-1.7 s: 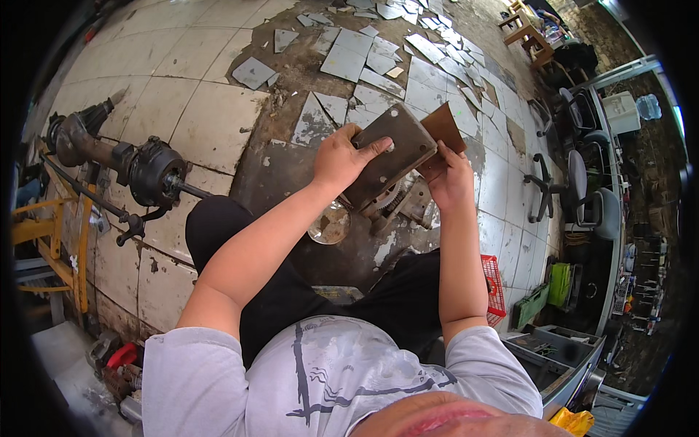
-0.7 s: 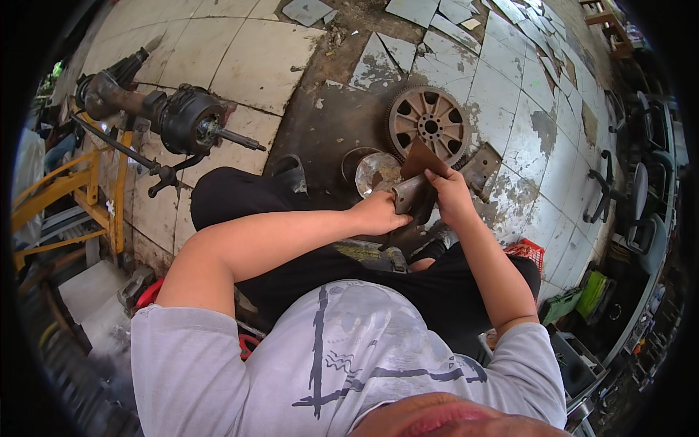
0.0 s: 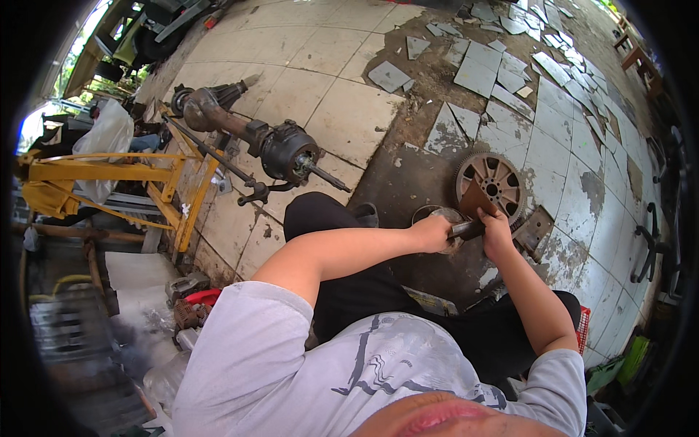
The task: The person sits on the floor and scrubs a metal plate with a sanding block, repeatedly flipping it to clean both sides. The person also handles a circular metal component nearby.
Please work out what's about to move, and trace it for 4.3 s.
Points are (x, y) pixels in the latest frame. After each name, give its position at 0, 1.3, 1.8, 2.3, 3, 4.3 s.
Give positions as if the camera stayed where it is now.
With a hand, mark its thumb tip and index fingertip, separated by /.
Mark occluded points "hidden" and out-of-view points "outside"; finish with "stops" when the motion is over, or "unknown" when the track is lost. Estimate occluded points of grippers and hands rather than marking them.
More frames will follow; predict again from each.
rusty metal plate bracket: (463, 231) (452, 239) (453, 237) (454, 231) (447, 237) (458, 226)
piece of sandpaper: (475, 201) (454, 215) (456, 211) (465, 207) (459, 209) (480, 199)
left hand: (448, 241)/(449, 237) (441, 242)/(443, 233) (451, 231)/(453, 223) (448, 230)/(448, 225) (453, 237)/(452, 225) (445, 233)/(442, 224)
right hand: (478, 209)/(475, 202) (466, 243)/(460, 218) (475, 241)/(466, 212) (476, 236)/(469, 209) (469, 238)/(461, 214) (483, 230)/(475, 204)

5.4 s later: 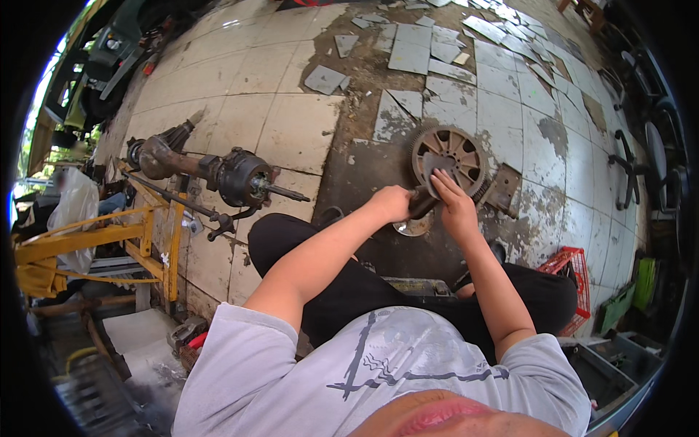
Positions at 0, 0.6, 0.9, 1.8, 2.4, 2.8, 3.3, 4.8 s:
piece of sandpaper: (437, 172) (453, 169) (431, 179) (421, 183) (417, 187) (434, 180) (419, 188) (432, 180)
right hand: (451, 201)/(433, 175) (461, 194)/(449, 171) (436, 206)/(426, 183) (436, 206)/(422, 181) (435, 209)/(418, 186) (442, 207)/(430, 179) (437, 211)/(422, 185) (442, 204)/(430, 179)

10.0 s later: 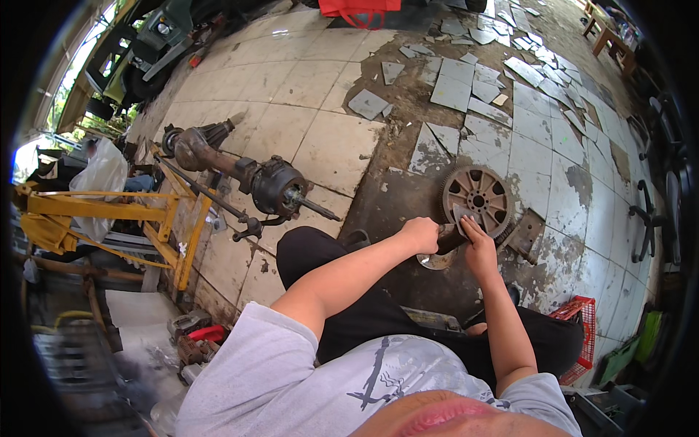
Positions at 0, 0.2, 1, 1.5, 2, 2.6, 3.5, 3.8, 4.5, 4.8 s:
piece of sandpaper: (464, 217) (463, 216) (462, 217) (447, 218) (453, 215) (450, 216) (453, 216) (456, 215) (465, 213) (463, 215)

